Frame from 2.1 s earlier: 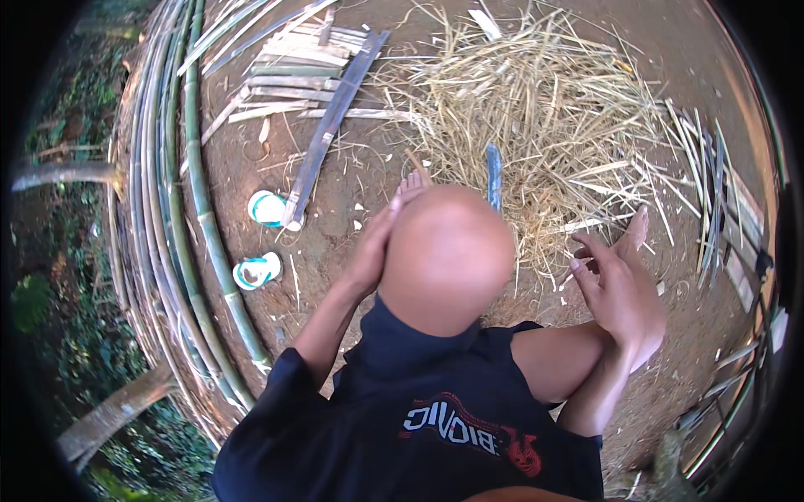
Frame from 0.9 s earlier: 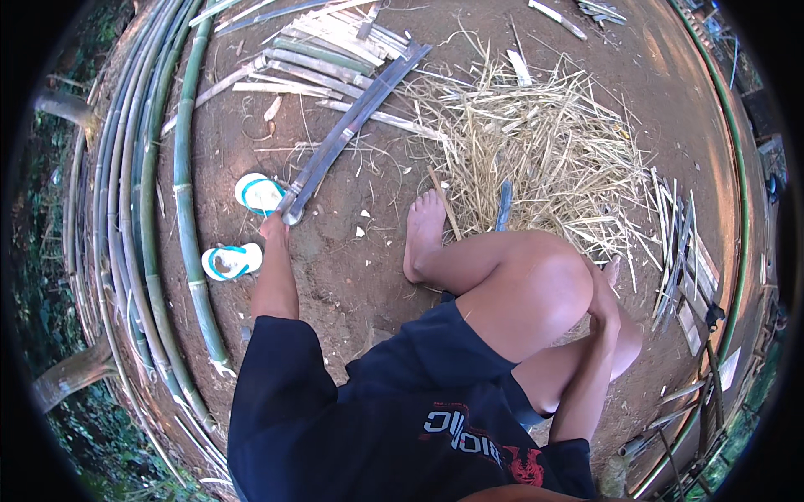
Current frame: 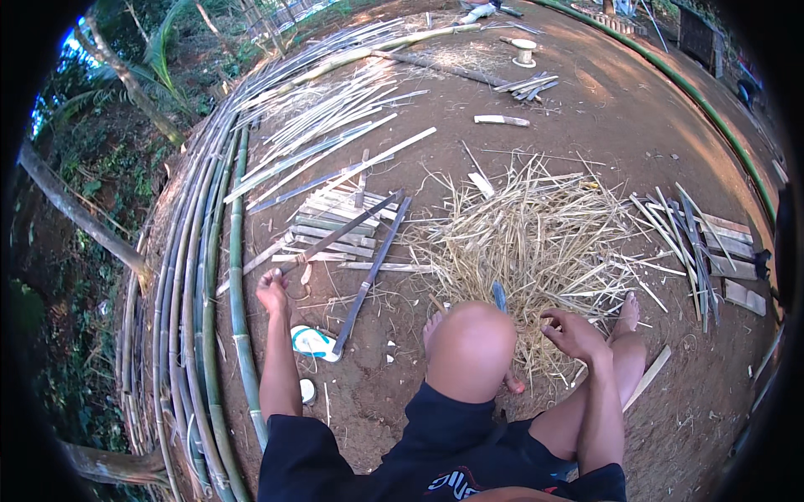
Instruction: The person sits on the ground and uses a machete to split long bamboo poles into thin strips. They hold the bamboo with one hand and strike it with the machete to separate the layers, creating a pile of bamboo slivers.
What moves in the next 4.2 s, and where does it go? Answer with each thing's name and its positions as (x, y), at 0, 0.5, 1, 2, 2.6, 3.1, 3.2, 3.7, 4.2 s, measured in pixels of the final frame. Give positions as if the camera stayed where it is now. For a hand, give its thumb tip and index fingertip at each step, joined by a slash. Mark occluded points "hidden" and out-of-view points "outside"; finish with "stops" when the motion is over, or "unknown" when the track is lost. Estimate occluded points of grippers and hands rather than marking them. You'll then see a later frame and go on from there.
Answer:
dark-skinned bamboo slat: (337, 235) (333, 155) (404, 127) (435, 189) (446, 184) (458, 193) (460, 193) (500, 195) (537, 195)
machete with red handle: (500, 301) (500, 301) (500, 301) (499, 337) (499, 330) (506, 320) (512, 307) (586, 162) (555, 159)
left hand: (276, 269)/(278, 270) (265, 72)/(264, 67) (314, 20)/(317, 16) (383, 108)/(380, 97) (396, 115)/(394, 100) (407, 113)/(401, 94) (412, 109)/(406, 91) (479, 124)/(474, 105) (511, 133)/(500, 118)
right hand: (545, 330)/(546, 316) (549, 337)/(551, 321) (537, 331)/(539, 317) (506, 362)/(516, 362) (496, 365)/(506, 361) (505, 339)/(506, 345) (512, 331)/(513, 338) (578, 241)/(570, 228) (587, 230)/(560, 234)

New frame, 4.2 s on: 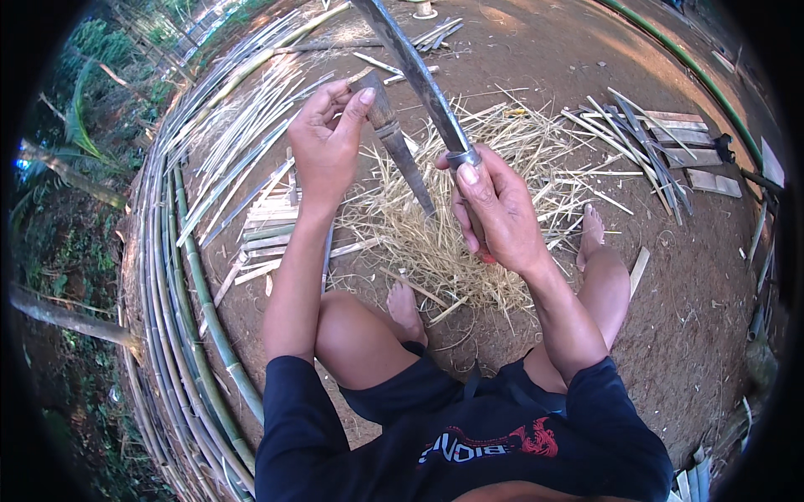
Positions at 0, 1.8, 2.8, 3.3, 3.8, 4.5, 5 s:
dark-skinned bamboo slat: (398, 148) (423, 168) (423, 168) (423, 168) (423, 168) (431, 176) (395, 171)
machete with red handle: (433, 100) (448, 116) (440, 125) (446, 130) (469, 147) (436, 160) (395, 166)
left hand: (367, 95)/(355, 85) outside unknown
right hand: (461, 165)/(444, 176) (487, 191)/(486, 204) (474, 199)/(476, 209) (469, 203)/(474, 219) (477, 219)/(479, 231) (450, 204)/(444, 226) (412, 234)/(429, 244)

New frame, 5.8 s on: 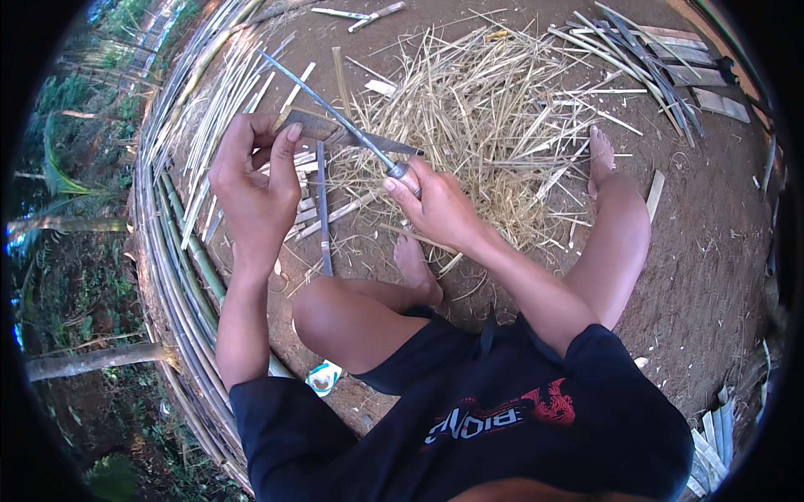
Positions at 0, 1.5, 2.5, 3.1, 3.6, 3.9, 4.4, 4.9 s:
dark-skinned bamboo slat: (345, 136) (337, 102) (296, 105) (305, 98) (310, 101) (320, 100) (332, 111) (367, 106)
machete with red handle: (354, 131) (444, 175) (431, 176) (462, 167) (478, 166) (453, 105) (340, 45) (363, 44)
left hand: (290, 130)/(280, 129) (231, 74)/(228, 73) (176, 54)/(176, 52) (160, 60)/(157, 66) (224, 51)/(211, 52) (241, 51)/(230, 42) (275, 51)/(262, 48) (321, 49)/(301, 44)
right hand: (385, 191)/(404, 186) (444, 191)/(452, 203) (440, 192)/(446, 208) (465, 174)/(461, 193) (473, 170)/(466, 186) (450, 153)/(454, 161) (387, 142)/(407, 144) (405, 136)/(422, 146)

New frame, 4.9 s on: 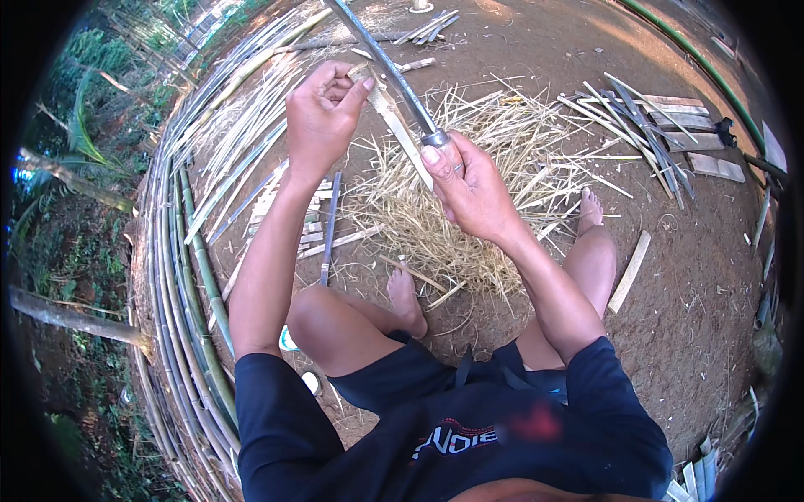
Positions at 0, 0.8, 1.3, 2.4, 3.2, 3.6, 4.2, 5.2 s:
dark-skinned bamboo slat: (397, 128) (407, 130) (411, 132) (414, 135) (416, 146) (416, 146) (416, 146) (385, 134)
machete with red handle: (402, 85) (406, 84) (410, 83) (413, 84) (419, 99) (426, 120) (442, 156) (410, 155)
left hand: (371, 83)/(356, 76) (383, 90)/(372, 84) (387, 92)/(376, 87) (392, 96)/(381, 92) unknown
right hand: (420, 155)/(430, 169) (427, 156)/(433, 169) (429, 154)/(439, 171) (435, 154)/(439, 170) (438, 166)/(449, 182) (447, 183)/(460, 195) (453, 188)/(467, 204) (421, 189)/(425, 213)

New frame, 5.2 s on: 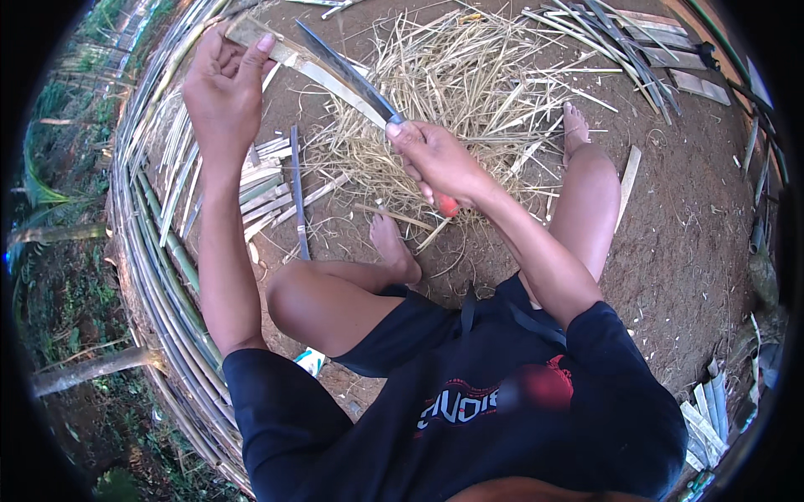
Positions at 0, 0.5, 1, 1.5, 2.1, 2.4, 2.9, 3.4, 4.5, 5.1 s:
dark-skinned bamboo slat: (320, 75) (310, 92) (304, 94) (245, 149) (264, 176) (285, 196) (290, 185) (283, 176) (300, 175) (300, 172)
machete with red handle: (367, 93) (387, 144) (415, 159) (389, 135) (348, 155) (325, 192) (354, 177) (337, 190) (359, 174) (417, 159)
left hand: (253, 41)/(242, 27) (216, 96)/(197, 103) (194, 107)/(180, 125) (188, 149)/(179, 148) (218, 178)/(211, 185) (230, 226)/(220, 223) (221, 233)/(213, 231) (218, 227)/(214, 227) (205, 235)/(202, 250) (208, 226)/(206, 242)
right hand: (388, 131)/(398, 157) (401, 171)/(415, 180) (418, 182)/(425, 196) (405, 178)/(416, 187) (383, 209)/(392, 194) (365, 230)/(370, 221) (391, 210)/(388, 205) (392, 204)/(389, 199) (405, 198)/(402, 195) (435, 193)/(434, 191)

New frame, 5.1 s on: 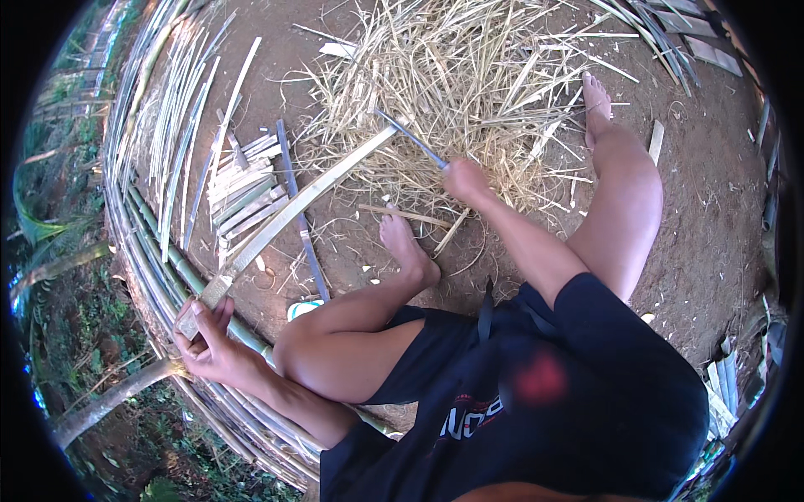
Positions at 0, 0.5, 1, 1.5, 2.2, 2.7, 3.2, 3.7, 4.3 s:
dark-skinned bamboo slat: (286, 215) (290, 217) (289, 229) (292, 218) (291, 202) (302, 200) (279, 218) (292, 226) (290, 219)
machete with red handle: (421, 146) (398, 165) (303, 250) (401, 165) (369, 185) (439, 153) (322, 222) (401, 169) (381, 185)
left hand: (196, 303)/(200, 314) (195, 311)/(195, 311) (204, 312)/(204, 301) (202, 309)/(206, 302) (189, 295)/(189, 289) (198, 301)/(200, 301) (194, 316)/(205, 309) (189, 309)/(204, 310) (195, 305)/(191, 309)
right hand: (445, 182)/(444, 179) (427, 195)/(429, 190) (376, 259)/(373, 242) (417, 207)/(415, 201) (416, 202)/(412, 196) (447, 184)/(448, 185) (377, 247)/(378, 237) (427, 201)/(427, 201) (429, 207)/(428, 203)

